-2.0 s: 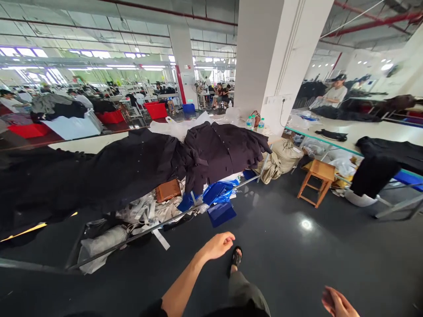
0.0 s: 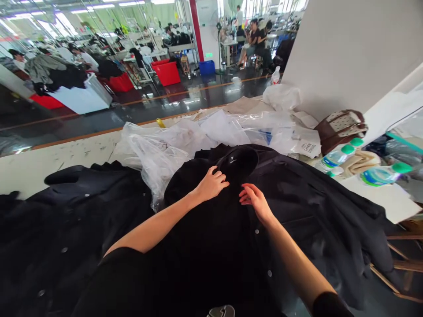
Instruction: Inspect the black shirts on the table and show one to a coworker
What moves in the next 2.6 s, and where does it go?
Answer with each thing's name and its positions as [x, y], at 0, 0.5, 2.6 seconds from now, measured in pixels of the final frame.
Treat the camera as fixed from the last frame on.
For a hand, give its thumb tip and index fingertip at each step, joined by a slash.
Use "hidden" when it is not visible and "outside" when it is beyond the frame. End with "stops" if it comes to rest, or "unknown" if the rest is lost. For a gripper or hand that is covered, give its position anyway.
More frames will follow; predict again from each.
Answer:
left hand: [223, 185]/[228, 185] [226, 173]/[229, 175] unknown
right hand: [244, 186]/[241, 187] [243, 198]/[239, 199] unknown

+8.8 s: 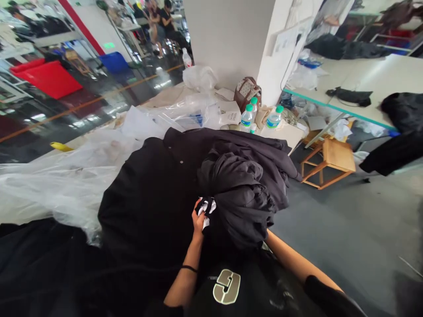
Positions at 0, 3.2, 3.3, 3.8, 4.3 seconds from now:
black button-up shirt: [182, 185] [232, 161] [237, 162] [245, 162] [260, 170]
dark fabric bundle with white tag: [237, 195] hidden hidden hidden [258, 220]
left hand: [207, 210]/[203, 200] [226, 171]/[231, 168] [227, 172]/[230, 169] [236, 181]/[245, 164] [266, 177]/[263, 170]

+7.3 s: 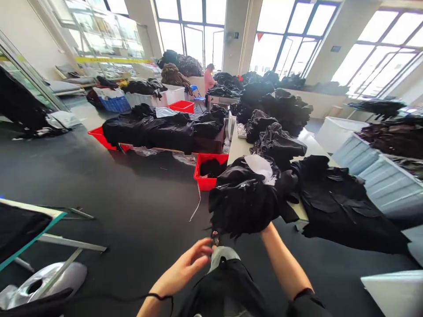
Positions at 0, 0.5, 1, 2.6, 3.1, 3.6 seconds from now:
left hand: [207, 257]/[210, 240] [184, 196]/[188, 204] [171, 160]/[173, 166] [217, 161]/[217, 162] [217, 162]/[217, 163] [206, 156]/[207, 158]

